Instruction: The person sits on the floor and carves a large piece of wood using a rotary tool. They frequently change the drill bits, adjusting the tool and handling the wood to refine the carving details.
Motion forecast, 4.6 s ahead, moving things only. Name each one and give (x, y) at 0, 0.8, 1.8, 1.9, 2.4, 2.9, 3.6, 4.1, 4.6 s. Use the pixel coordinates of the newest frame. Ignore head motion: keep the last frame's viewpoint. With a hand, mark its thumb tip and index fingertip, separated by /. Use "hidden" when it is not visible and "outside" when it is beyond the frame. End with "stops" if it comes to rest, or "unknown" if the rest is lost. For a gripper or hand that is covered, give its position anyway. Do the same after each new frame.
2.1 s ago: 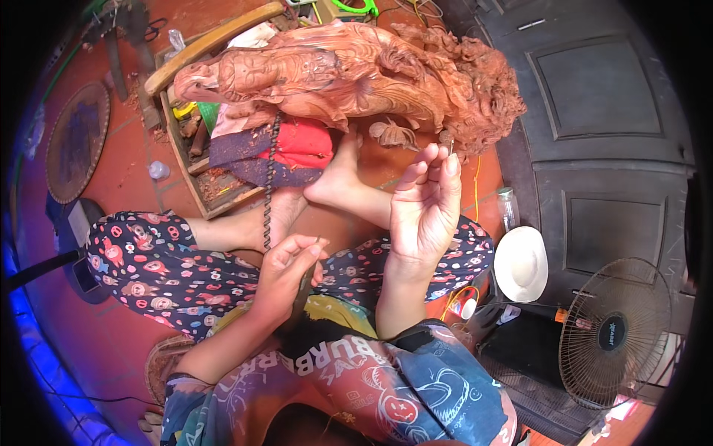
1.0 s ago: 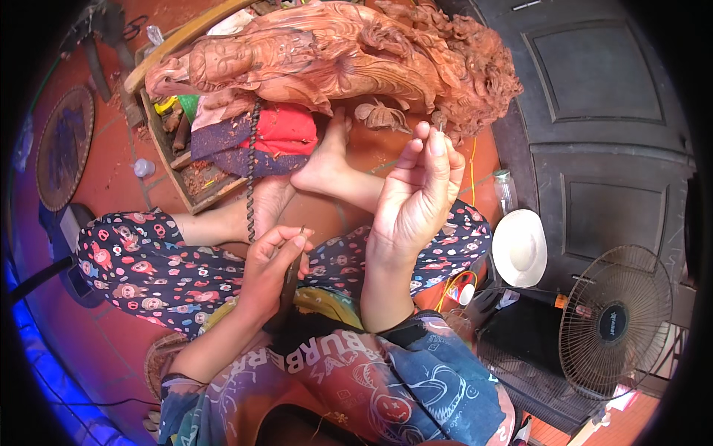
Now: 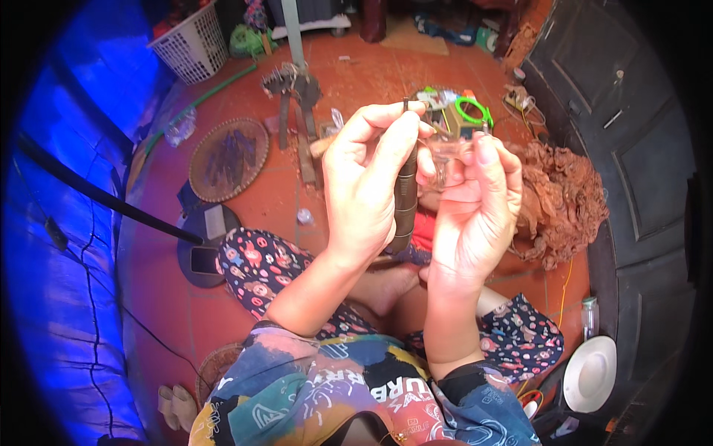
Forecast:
dark rotary tool handpiece: (405, 192) (476, 17) (475, 63) (473, 72) (495, 64) (485, 67) (475, 76) (470, 74) (458, 80)
thin metal carving bit: (486, 129) hidden outside outside outside outside outside outside outside
left hand: (406, 122)/(415, 106) outside outside outside outside outside outside (478, 5)/outside (466, 7)/outside
right hand: (484, 153)/(497, 145) outside (540, 4)/outside (539, 9)/outside (554, 15)/(557, 2) (545, 17)/outside (521, 24)/(526, 3) (520, 28)/(527, 9) (509, 29)/(510, 10)

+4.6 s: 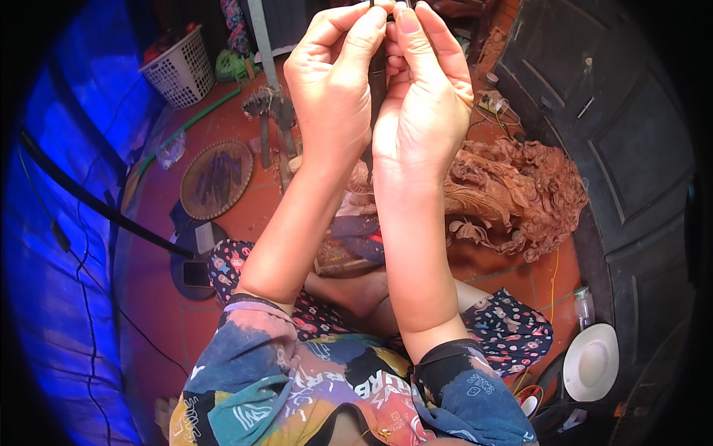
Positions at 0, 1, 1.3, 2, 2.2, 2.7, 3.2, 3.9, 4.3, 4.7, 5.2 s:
dark rotary tool handpiece: (378, 84) (372, 105) (365, 137) (354, 239) (353, 242) (354, 241) (355, 238) (356, 236) (352, 236) (352, 235) (340, 251)
thin metal carving bit: (409, 4) (397, 32) (385, 63) (363, 196) (362, 194) (362, 194) (363, 196) (364, 194) (360, 192) (359, 191) (391, 212)
left hand: (376, 23)/(384, 15) (367, 49)/(373, 38) (356, 83)/(362, 74) (344, 208)/(349, 206) (345, 210)/(349, 203) (346, 209)/(350, 203) (345, 208)/(351, 200) (349, 203)/(356, 200) (347, 204)/(353, 198) (345, 201)/(352, 195) (305, 206)/(313, 212)
right hand: (413, 31)/(421, 14) (397, 49)/(406, 34) (387, 80)/(394, 62) (366, 211)/(371, 196) (366, 210)/(371, 194) (367, 209)/(372, 193) (366, 209)/(372, 195) (367, 205)/(372, 195) (365, 204)/(369, 193) (365, 203)/(368, 191) (400, 218)/(392, 202)

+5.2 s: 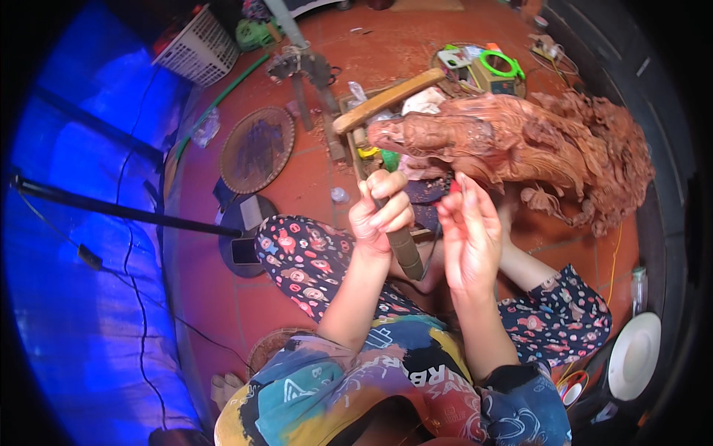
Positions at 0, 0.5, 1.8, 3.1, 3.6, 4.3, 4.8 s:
dark rotary tool handpiece: (399, 236) (383, 242) (431, 242) (387, 215) (395, 231) stops
thin metal carving bit: (458, 185) (429, 254) hidden (361, 217) (385, 225) (402, 217) (409, 222)
left hand: (352, 184)/(362, 190) (341, 192)/(337, 206) (439, 231)/(446, 231) (347, 203)/(357, 208) (377, 212)/(382, 218) (258, 199)/(245, 199) (265, 218)/(243, 211)
right hand: (469, 193)/(458, 173) (440, 235)/(431, 217) (445, 270)/(439, 242) (399, 225)/(399, 208) (393, 229)/(387, 230) (404, 228)/(399, 224) (400, 240)/(396, 232)

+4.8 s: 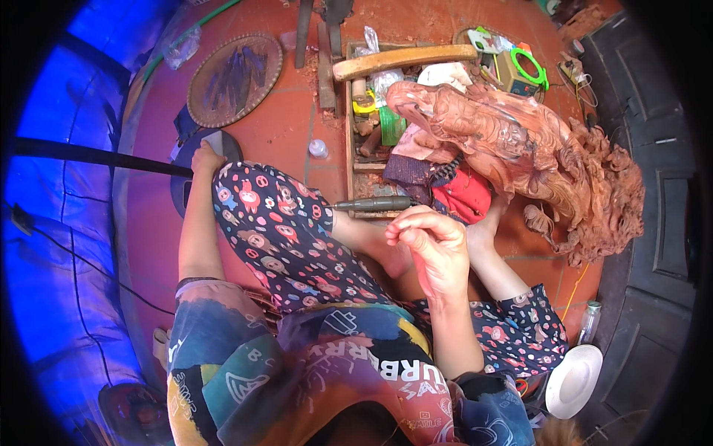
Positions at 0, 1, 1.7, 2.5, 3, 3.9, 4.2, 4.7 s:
dark rotary tool handpiece: (374, 204) (374, 204) (374, 204) (374, 204) (374, 204) (374, 202) (387, 197) (466, 254)
grey rectangular sharpening stone: (214, 143) (328, 152) (350, 226) (322, 192) (222, 141) (225, 150) stops
left hand: (227, 157)/(205, 145) (297, 175)/(319, 110) (316, 237)/(360, 199) (289, 205)/(320, 160) (215, 155)/(212, 129) (348, 208)/(349, 193) (385, 198)/(384, 183) (473, 266)/(490, 248)
right hand: (403, 235)/(401, 224) (422, 241)/(412, 234) (423, 266)/(417, 262) (425, 263)/(418, 257) (424, 258)/(419, 253) (434, 261)/(429, 255) (446, 257)/(443, 251) (491, 273)/(500, 269)

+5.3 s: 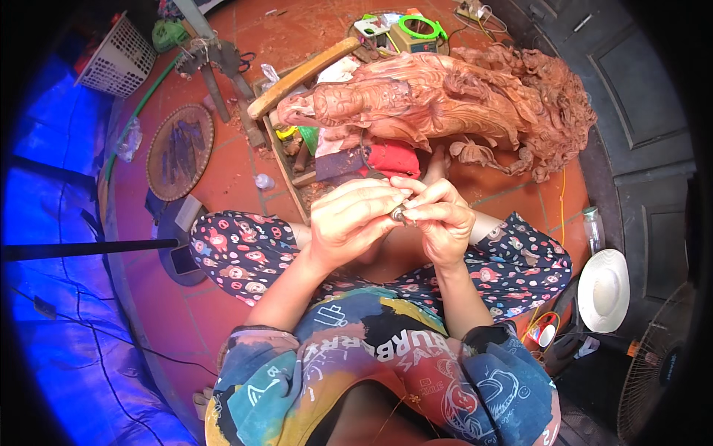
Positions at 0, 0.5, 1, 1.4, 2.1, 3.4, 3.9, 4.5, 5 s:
dark rotary tool handpiece: (398, 212) (389, 225) (387, 232) (408, 210) (396, 231) (389, 231) (388, 228) (334, 183) (318, 181)
thin metal carving bit: hidden hidden hidden hidden hidden hidden hidden (407, 186) (367, 179)
left hand: (395, 215)/(397, 197) (397, 230)/(383, 219) (405, 246)/(381, 234) (420, 220)/(401, 200) (412, 244)/(401, 246) (407, 244)/(403, 247) (410, 245)/(397, 241) (329, 171)/(295, 156) (298, 166)/(276, 157)
right hand: (402, 226)/(408, 213) (398, 234)/(403, 227) (399, 254)/(403, 243) (414, 224)/(420, 215) (407, 248)/(408, 246) (403, 249)/(401, 246) (402, 249)/(401, 243) (415, 186)/(408, 175) (371, 180)/(365, 168)

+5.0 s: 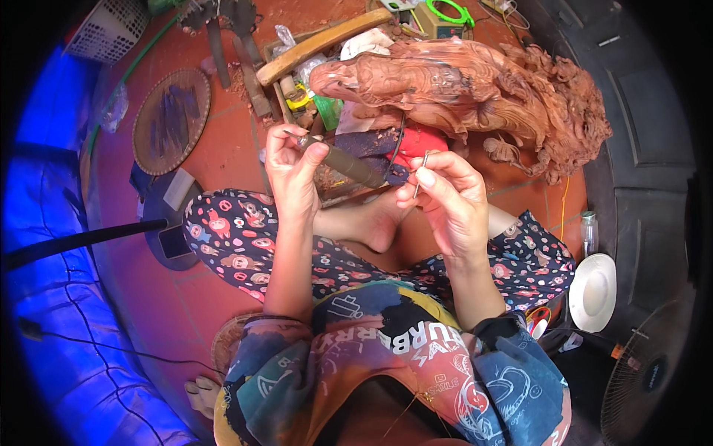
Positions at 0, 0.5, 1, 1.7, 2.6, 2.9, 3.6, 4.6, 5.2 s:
dark rotary tool handpiece: (346, 164) (334, 161) (324, 159) (322, 151) (328, 145) (328, 146) (333, 174) (334, 168) (308, 179)
thin metal carving bit: (421, 174) (394, 175) (383, 174) (367, 185) (369, 189) (362, 190) hidden hidden hidden
left hand: (327, 145)/(299, 133) (331, 133)/(300, 133) (315, 121)/(286, 133) (299, 117)/(289, 137) (298, 120)/(303, 121) (289, 125)/(294, 127) (275, 157)/(280, 156) (298, 168)/(292, 162) (265, 181)/(246, 160)
right hand: (426, 176)/(421, 161) (399, 173)/(392, 161) (386, 172)/(378, 164) (370, 181)/(363, 173) (371, 189)/(367, 180) (367, 194)/(363, 183) (285, 166)/(281, 165) (377, 190)/(368, 179) (333, 197)/(343, 170)

